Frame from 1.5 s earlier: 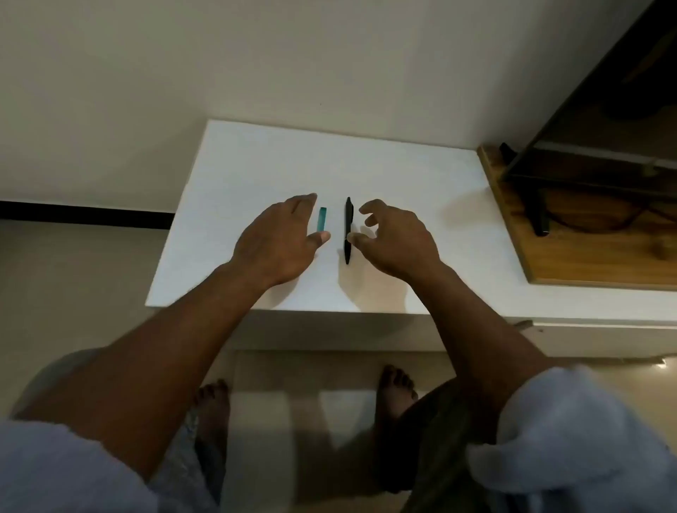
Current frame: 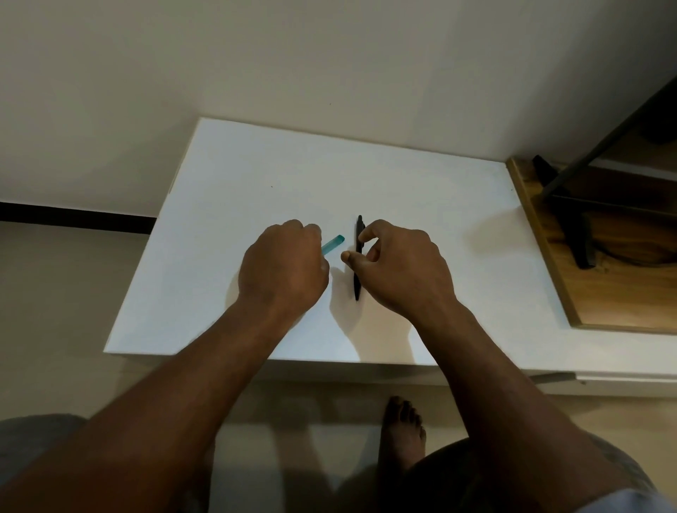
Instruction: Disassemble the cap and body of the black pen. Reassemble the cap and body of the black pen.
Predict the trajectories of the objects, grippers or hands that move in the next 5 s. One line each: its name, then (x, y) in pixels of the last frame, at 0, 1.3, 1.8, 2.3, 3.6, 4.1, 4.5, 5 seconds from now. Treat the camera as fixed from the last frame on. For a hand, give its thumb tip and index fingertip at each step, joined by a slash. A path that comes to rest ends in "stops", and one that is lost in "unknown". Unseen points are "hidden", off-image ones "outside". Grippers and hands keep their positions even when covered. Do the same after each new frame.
black pen (mechanical pencil) body: (359, 257) (334, 255) (347, 249) (355, 243) (343, 244) (356, 249) (357, 248) (345, 261)
small black pen cap: (360, 218) (334, 205) (372, 221) (384, 218) (401, 242) stops
left hand: (321, 250)/(310, 237) (341, 228)/(329, 234) (359, 236)/(358, 242) (364, 233)/(367, 239) (348, 237)/(350, 245) (358, 240)/(362, 243) (357, 240)/(362, 245) (352, 244)/(345, 259)
right hand: (344, 248)/(362, 233) (334, 263)/(350, 241) (373, 208)/(374, 227) (381, 204)/(384, 225) (413, 204)/(414, 205) (374, 217)/(375, 229) (379, 214)/(384, 227) (381, 224)/(394, 243)

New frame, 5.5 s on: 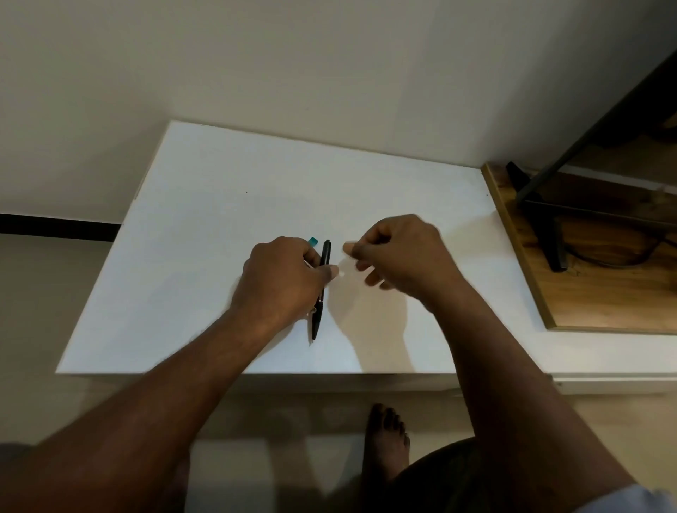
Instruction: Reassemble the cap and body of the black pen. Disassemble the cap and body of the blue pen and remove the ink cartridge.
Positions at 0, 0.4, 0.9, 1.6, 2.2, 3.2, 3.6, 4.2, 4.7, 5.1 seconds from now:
black pen (mechanical pencil) body: (320, 290) (333, 287) (354, 270) (361, 271) (342, 287) stops
translucent blue tube body: (311, 244) (311, 245) (310, 244) (302, 250) (296, 254) (317, 243) (316, 251) (296, 232) (294, 232) (294, 238)
small teal cap: (314, 240) (314, 241) (315, 240) (315, 241) (310, 241) (329, 219) (342, 213) (320, 238) (303, 257) (303, 257)
left hand: (338, 262)/(322, 266) (339, 258)/(322, 267) (322, 252)/(319, 260) (317, 247)/(311, 251) (289, 254)/(284, 244) (322, 238)/(317, 240) (320, 245)/(319, 247) (291, 229)/(292, 230) (288, 230)/(289, 229) (298, 242)/(305, 225)
right hand: (347, 244)/(360, 256) (328, 291)/(334, 268) (338, 270)/(351, 259) (336, 276)/(363, 270) (289, 302)/(309, 297) (337, 214)/(331, 220) (349, 204)/(341, 211) (324, 259)/(315, 253) (341, 236)/(335, 236) (341, 223)/(315, 245)

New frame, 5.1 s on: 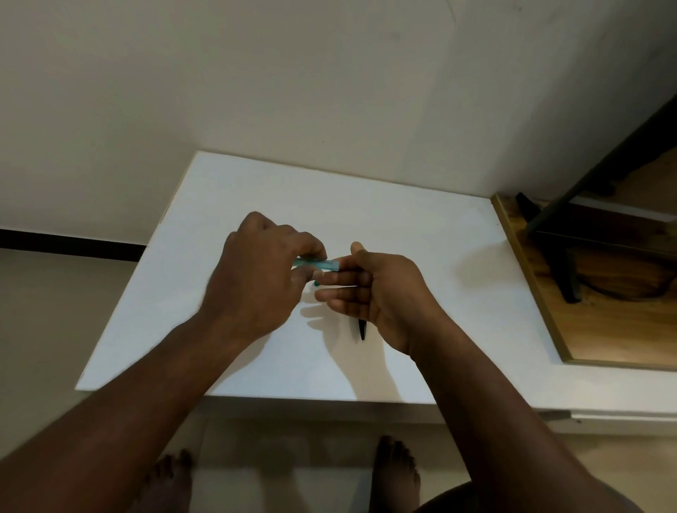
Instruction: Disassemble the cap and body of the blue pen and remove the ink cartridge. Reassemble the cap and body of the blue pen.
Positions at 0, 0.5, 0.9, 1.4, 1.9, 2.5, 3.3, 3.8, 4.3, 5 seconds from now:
translucent blue tube body: (309, 263) (315, 264) (314, 267) (302, 257) (300, 251) (296, 248) (292, 242) (287, 237) (283, 239) (298, 260)
thin refill (pencil lead): hidden hidden hidden hidden hidden (331, 251) (356, 228) (346, 240) (340, 235) (364, 235)
left hand: (312, 267)/(319, 251) (301, 263)/(315, 252) (302, 263)/(315, 257) (302, 261)/(307, 249) (301, 254)/(300, 240) (299, 251)/(298, 239) (294, 248)/(292, 240) (315, 238)/(321, 254) (312, 237)/(317, 248) (320, 268)/(308, 266)
right hand: (354, 249)/(329, 270) (348, 263)/(320, 279) (347, 264)/(319, 278) (348, 261)/(321, 265) (336, 262)/(329, 266) (348, 244)/(340, 258) (385, 230)/(378, 230) (373, 237)/(366, 238) (379, 215)/(359, 235) (374, 235)/(361, 228)

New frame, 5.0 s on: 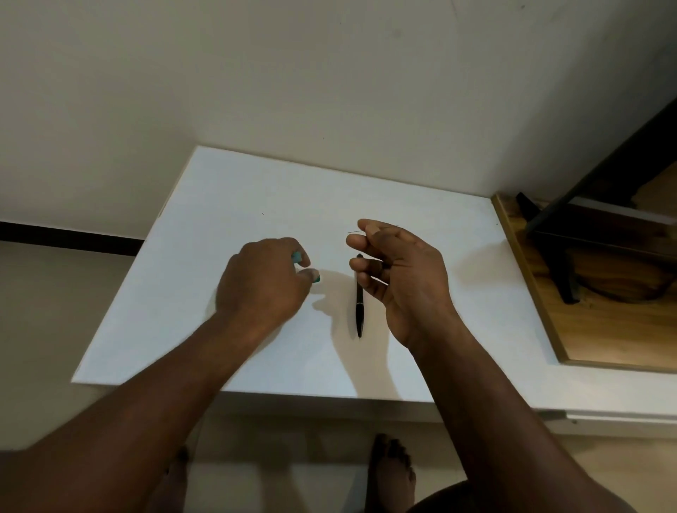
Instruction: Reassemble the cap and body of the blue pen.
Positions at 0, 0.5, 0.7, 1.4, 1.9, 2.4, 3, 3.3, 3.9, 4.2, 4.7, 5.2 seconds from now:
translucent blue tube body: (296, 257) (305, 258) (291, 242) (301, 240) (293, 237) (296, 254) (321, 261) (325, 259) stops
small teal cap: (316, 279) hidden hidden hidden (332, 246) (352, 245) (342, 257) stops
left hand: (318, 265)/(306, 263) (327, 262)/(317, 264) (327, 241)/(316, 249) (334, 248)/(322, 239) (334, 249)/(317, 240) (317, 265)/(315, 255) (318, 262)/(332, 254) (323, 260)/(338, 250) (319, 259)/(334, 246) (321, 262)/(329, 248) stops
right hand: (372, 233)/(359, 226) (376, 235)/(360, 224) (377, 236)/(364, 223) (338, 251)/(343, 233) (340, 255)/(344, 233) (359, 251)/(365, 233) (350, 249)/(354, 236) (349, 252)/(352, 236) stops

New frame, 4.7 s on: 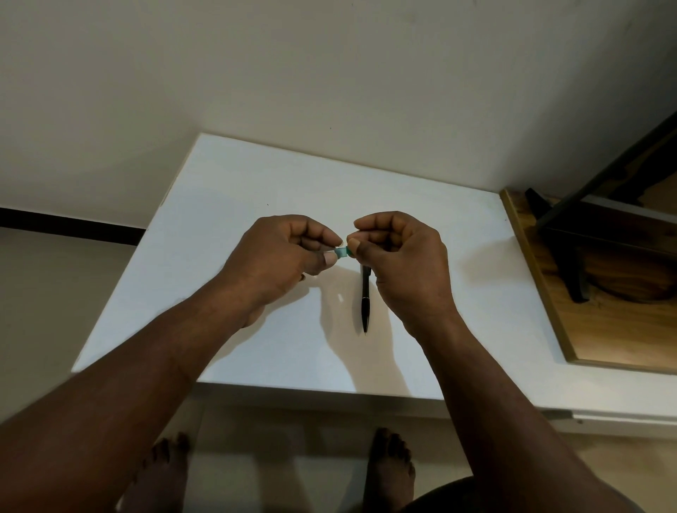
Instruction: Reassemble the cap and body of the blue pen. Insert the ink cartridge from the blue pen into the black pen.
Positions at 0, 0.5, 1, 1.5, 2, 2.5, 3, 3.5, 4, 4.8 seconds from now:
black pen (mechanical pencil) body: (365, 292) (365, 292) (365, 292) (365, 292) (365, 292) (365, 292) (365, 292) (358, 308) (349, 325) (363, 256)
translucent blue tube body: (337, 253) (336, 250) (338, 252) (338, 250) (308, 253) (304, 260) (298, 268) (292, 275) hidden hidden
small teal cap: (349, 251) (346, 249) (346, 252) (346, 250) (317, 249) (309, 257) (306, 255) (303, 253) hidden hidden
thin refill (pencil lead): hidden hidden hidden hidden hidden hidden (405, 218) (396, 227) (405, 216) (419, 199)
left hand: (333, 257)/(336, 243) (330, 253)/(335, 239) (330, 258)/(334, 244) (330, 258)/(336, 243) (313, 254)/(321, 235) (310, 258)/(291, 253) (352, 255)/(328, 237) (381, 276)/(362, 262) (351, 280)/(343, 273) (366, 258)/(364, 259)
right hand: (356, 242)/(359, 226) (352, 243)/(356, 226) (352, 245)/(354, 230) (352, 244)/(358, 232) (386, 229)/(383, 212) (389, 212)/(381, 211) (397, 209)/(393, 217) (389, 219)/(386, 226) (393, 211)/(397, 221) (424, 188)/(414, 201)

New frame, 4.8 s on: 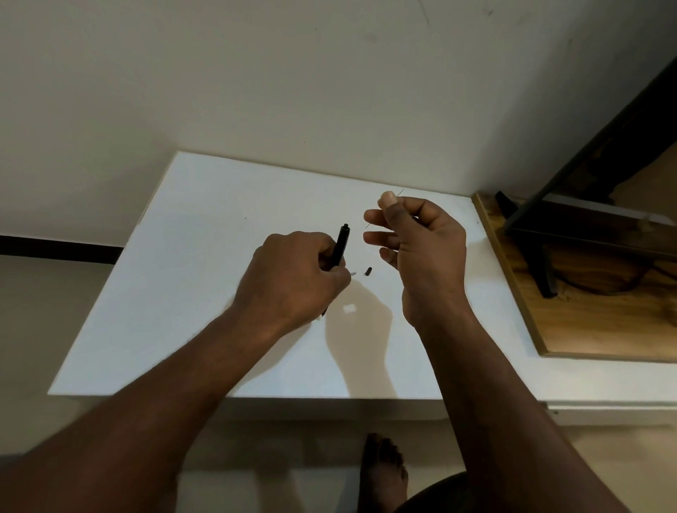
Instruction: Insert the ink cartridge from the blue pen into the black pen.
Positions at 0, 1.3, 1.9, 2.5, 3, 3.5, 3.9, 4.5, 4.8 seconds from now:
thin refill (pencil lead): (385, 207) (377, 206) (376, 205) (376, 204) (363, 200) hidden hidden hidden hidden
left hand: (339, 266)/(338, 266) (346, 267)/(346, 261) (344, 267)/(346, 261) (346, 267)/(346, 261) (342, 257)/(345, 251) (340, 254)/(342, 247) (339, 252)/(341, 244) stops
right hand: (389, 197)/(382, 209) (378, 193)/(373, 204) (375, 193)/(372, 204) (376, 193)/(372, 204) (359, 201)/(357, 208) (353, 207)/(351, 209) (365, 196)/(353, 210) (375, 207)/(362, 195) (379, 225)/(357, 197)

